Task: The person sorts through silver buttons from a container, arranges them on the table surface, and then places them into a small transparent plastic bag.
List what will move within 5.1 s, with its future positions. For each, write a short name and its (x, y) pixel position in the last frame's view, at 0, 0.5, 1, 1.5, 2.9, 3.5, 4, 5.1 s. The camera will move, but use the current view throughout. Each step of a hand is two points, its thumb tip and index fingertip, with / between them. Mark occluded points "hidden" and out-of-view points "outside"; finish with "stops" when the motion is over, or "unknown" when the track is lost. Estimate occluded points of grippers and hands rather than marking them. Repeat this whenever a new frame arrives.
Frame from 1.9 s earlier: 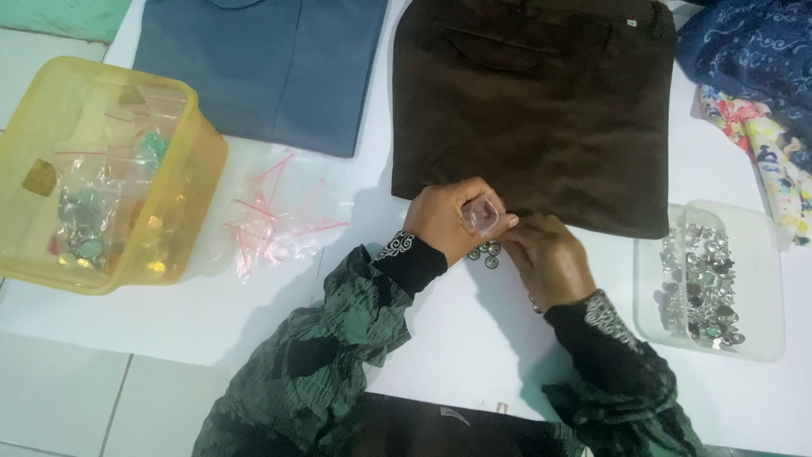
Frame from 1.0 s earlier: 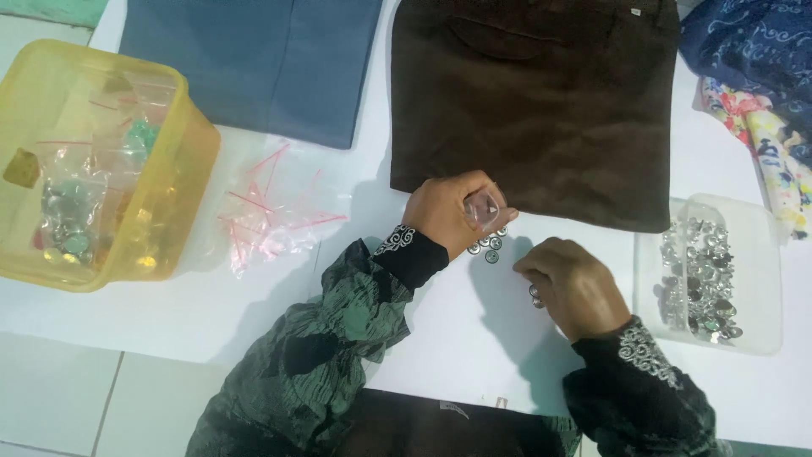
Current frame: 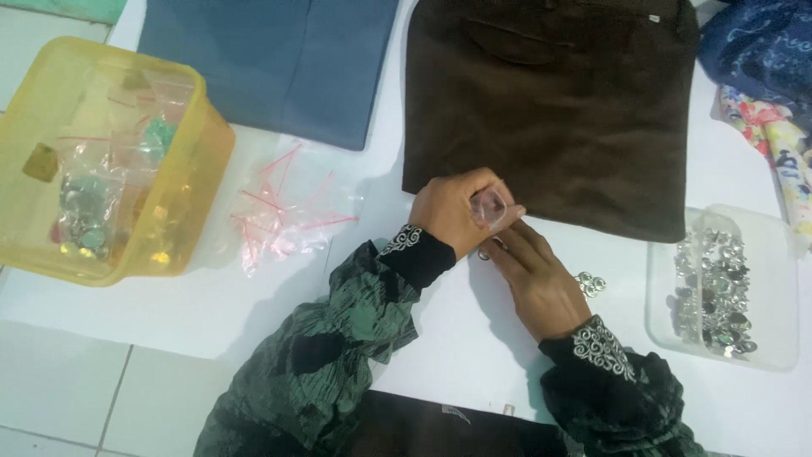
round silver button: (483, 254) (483, 254) (483, 254) (483, 254) (483, 254) (483, 254) hidden (553, 219)
left hand: (520, 216)/(508, 207) (517, 218)/(506, 208) (502, 224)/(499, 211) (513, 216)/(504, 208) (503, 216)/(502, 207) (493, 214)/(496, 207) (506, 216)/(501, 206) (509, 221)/(504, 211)
right hand: (503, 260)/(487, 244) (513, 242)/(504, 237) (503, 206)/(503, 197) (483, 269)/(474, 258) (518, 256)/(511, 255) (528, 210)/(527, 208) (483, 254)/(479, 252) (550, 221)/(555, 211)

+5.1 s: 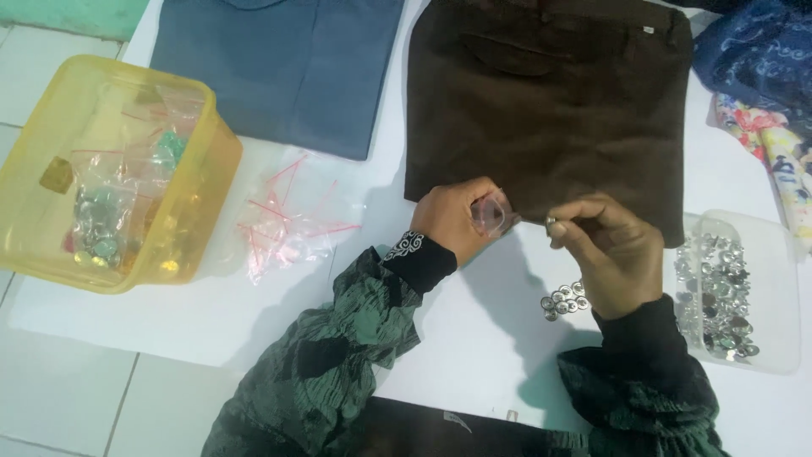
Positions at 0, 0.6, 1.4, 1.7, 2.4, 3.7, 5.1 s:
small clear zip bag: (490, 213) (491, 233) (524, 232) (523, 220) (529, 217) (519, 231) (519, 183)
left hand: (508, 225)/(503, 216) (497, 250)/(511, 228) (530, 258)/(533, 238) (530, 250)/(521, 225) (536, 261)/(531, 226) (518, 216)/(511, 217) (516, 216)/(505, 191)
right hand: (548, 224)/(552, 214) (502, 269)/(510, 236) (563, 217)/(554, 222) (566, 211)/(560, 221) (566, 196)/(559, 206) (540, 220)/(539, 228) (519, 222)/(519, 213)

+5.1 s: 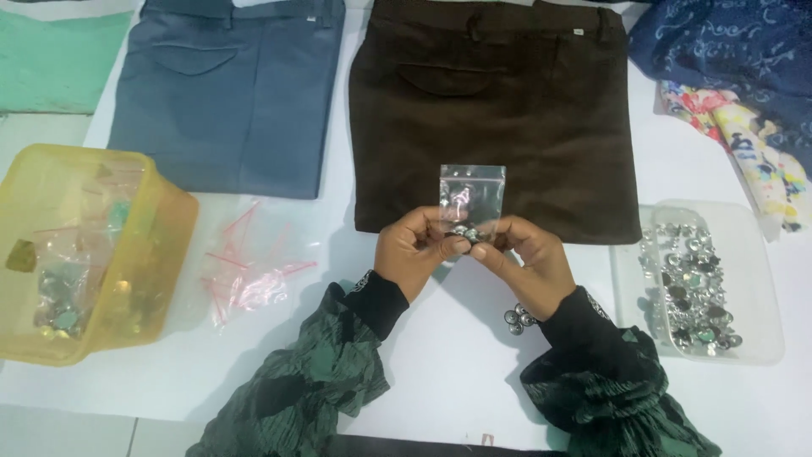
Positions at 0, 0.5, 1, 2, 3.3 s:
small clear zip bag: (471, 207) (481, 211) (498, 205) (1, 295) (9, 286)
left hand: (472, 240)/(460, 216) (484, 251)/(472, 217) (474, 248)/(477, 219) outside (290, 267)/(299, 260)
right hand: (473, 246)/(474, 237) (482, 238)/(477, 238) (501, 231)/(500, 226) (59, 280)/(26, 228) (326, 263)/(321, 242)

